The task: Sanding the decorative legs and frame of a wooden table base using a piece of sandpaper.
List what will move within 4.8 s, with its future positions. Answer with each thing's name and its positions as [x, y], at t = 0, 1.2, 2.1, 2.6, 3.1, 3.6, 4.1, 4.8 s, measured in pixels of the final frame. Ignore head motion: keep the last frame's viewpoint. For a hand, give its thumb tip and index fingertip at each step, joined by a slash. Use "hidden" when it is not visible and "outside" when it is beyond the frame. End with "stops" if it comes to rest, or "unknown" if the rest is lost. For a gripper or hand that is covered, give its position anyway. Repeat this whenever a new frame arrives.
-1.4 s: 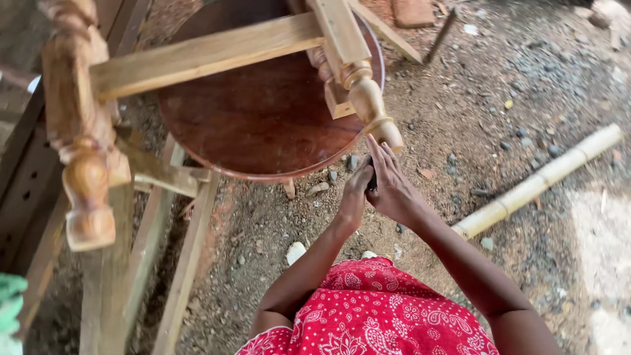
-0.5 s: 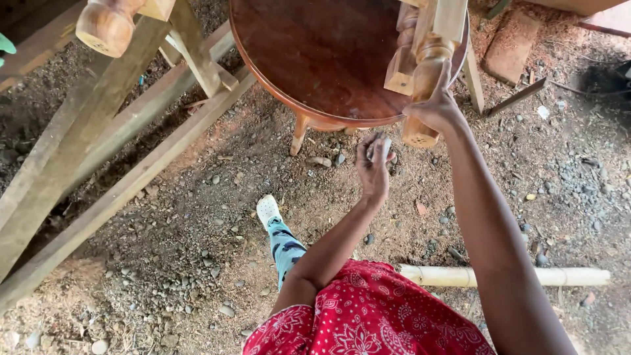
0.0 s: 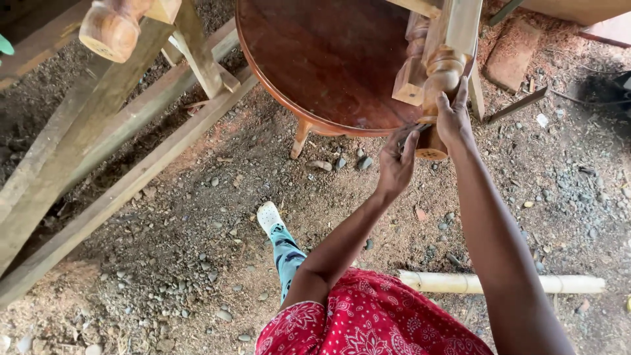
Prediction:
folded dark grey sandpaper: [415, 133] [420, 136] [410, 124] [414, 114] [403, 111] hidden hidden [387, 150]
left hand: [416, 135]/[420, 126] [415, 148]/[428, 143] [408, 125]/[415, 123] [410, 123]/[408, 110] [405, 115]/[403, 110] [417, 120]/[409, 116] [411, 116]/[403, 111] [384, 128]/[399, 128]
right hand: [441, 93]/[467, 77] [446, 91]/[474, 72] [446, 87]/[468, 73] [456, 87]/[449, 83] [429, 115]/[404, 108] [409, 113]/[401, 112] [427, 116]/[403, 112] [435, 121]/[413, 124]

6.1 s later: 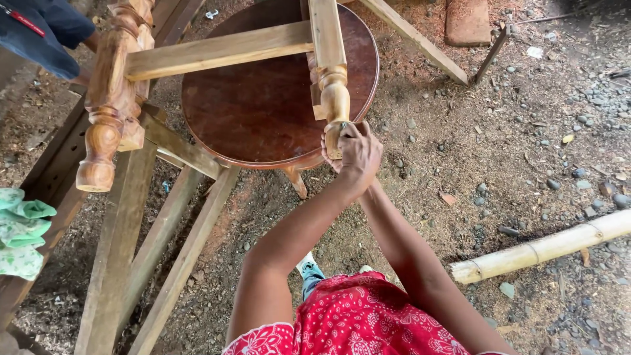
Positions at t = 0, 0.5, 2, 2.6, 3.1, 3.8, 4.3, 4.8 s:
folded dark grey sandpaper: [346, 129] [339, 129] hidden [354, 173] [330, 151] [337, 167] [353, 169] [351, 171]
left hand: [357, 154]/[355, 137] [358, 144]/[346, 131] [333, 139]/[330, 136] [344, 160]/[351, 153] [324, 151]/[332, 152] [325, 156]/[333, 151] [343, 157]/[349, 148] [337, 159]/[344, 149]
right hand: [356, 131]/[349, 129] [349, 138]/[345, 136] [342, 126]/[332, 135] [342, 124]/[350, 126] [342, 124]/[351, 126] [343, 123]/[347, 127] [339, 122]/[343, 129] [342, 125]/[342, 130]

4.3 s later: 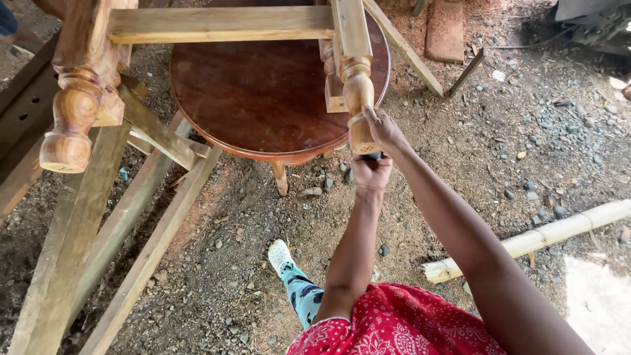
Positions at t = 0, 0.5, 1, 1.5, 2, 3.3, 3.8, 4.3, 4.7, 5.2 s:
folded dark grey sandpaper: [371, 156] [368, 158] [366, 159] [362, 162] [368, 157] hidden [363, 156] [368, 144] [373, 135] [379, 123]
left hand: [361, 142]/[369, 134] [355, 144]/[363, 134] [355, 150]/[362, 144] [338, 134]/[336, 128] [353, 114]/[355, 107] [351, 116]/[353, 108] [352, 116]/[355, 108] stops
right hand: [367, 104]/[365, 113] [369, 108]/[362, 115] [381, 137]/[365, 143] [382, 137]/[364, 132] [381, 127]/[369, 126] [379, 124]/[371, 120] [369, 131]/[356, 131] [380, 125]/[371, 121] [356, 136]/[348, 129] [390, 110]/[383, 111]

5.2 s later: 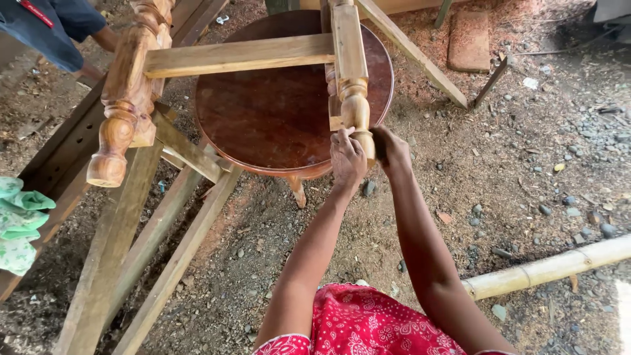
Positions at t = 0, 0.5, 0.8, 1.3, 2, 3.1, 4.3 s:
folded dark grey sandpaper: [376, 141] [374, 127] [376, 135] [387, 154] [384, 157] hidden [363, 172]
left hand: [349, 138]/[350, 128] [342, 142]/[347, 133] [334, 98]/[336, 90] [382, 98]/[380, 99] [379, 94]/[378, 97] [378, 93]/[380, 93] [378, 90]/[379, 92]
right hand: [386, 128]/[380, 129] [365, 129]/[369, 135] [365, 136]/[370, 136] [380, 152]/[385, 153] [375, 153]/[380, 153] [390, 154]/[386, 157] [395, 158]/[388, 160]

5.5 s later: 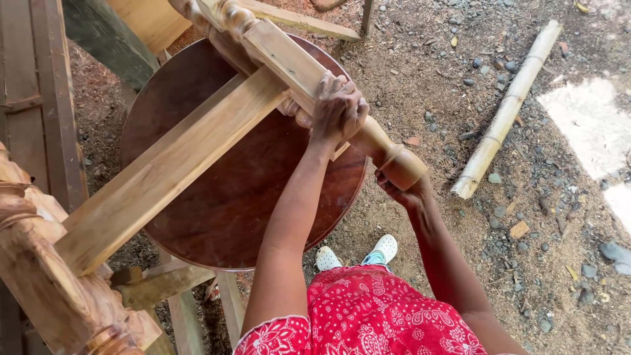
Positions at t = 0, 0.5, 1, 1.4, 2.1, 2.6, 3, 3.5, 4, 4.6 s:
folded dark grey sandpaper: [383, 176] [381, 176] [386, 183] [370, 190] [387, 167] [383, 148] [383, 153] [381, 153] [373, 140] [379, 143]
left hand: [360, 96]/[356, 99] [363, 99]/[358, 101] [341, 122]/[345, 114] [375, 193]/[368, 179] [393, 164]/[385, 155] [378, 152]/[375, 141] [366, 146]/[366, 141] [367, 144]/[370, 138] [371, 142]/[380, 139] [375, 134]/[380, 126]
right hand: [404, 153]/[386, 149] [390, 162]/[374, 162] [399, 170]/[383, 171] [378, 189]/[372, 187] [395, 161]/[398, 126] [377, 106]/[379, 119] [372, 101]/[373, 115] [366, 99]/[371, 108] [369, 98]/[369, 110] [370, 97]/[373, 113]

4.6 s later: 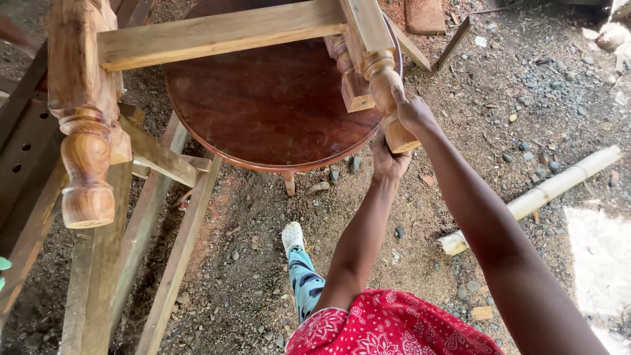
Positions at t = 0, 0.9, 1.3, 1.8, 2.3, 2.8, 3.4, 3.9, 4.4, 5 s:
folded dark grey sandpaper: [381, 132] [386, 140] [368, 152] [345, 167] [330, 133] [333, 107] [359, 113] [364, 122] [365, 119] [384, 114]
left hand: [384, 126]/[393, 123] [374, 123]/[383, 127] [390, 127]/[398, 123] [334, 154]/[339, 156] [324, 118]/[331, 127] [342, 102]/[348, 105] [364, 113]/[361, 99] [366, 126]/[361, 113] [358, 134]/[357, 108] [365, 119]/[376, 101]
right hand: [396, 85]/[393, 107] [397, 85]/[397, 101] [400, 87]/[403, 98] [361, 93]/[390, 82] [365, 104]/[372, 108] [351, 123]/[366, 112] [355, 140]/[369, 117] [363, 100]/[359, 117] [364, 106]/[361, 117] [371, 107]/[363, 115]

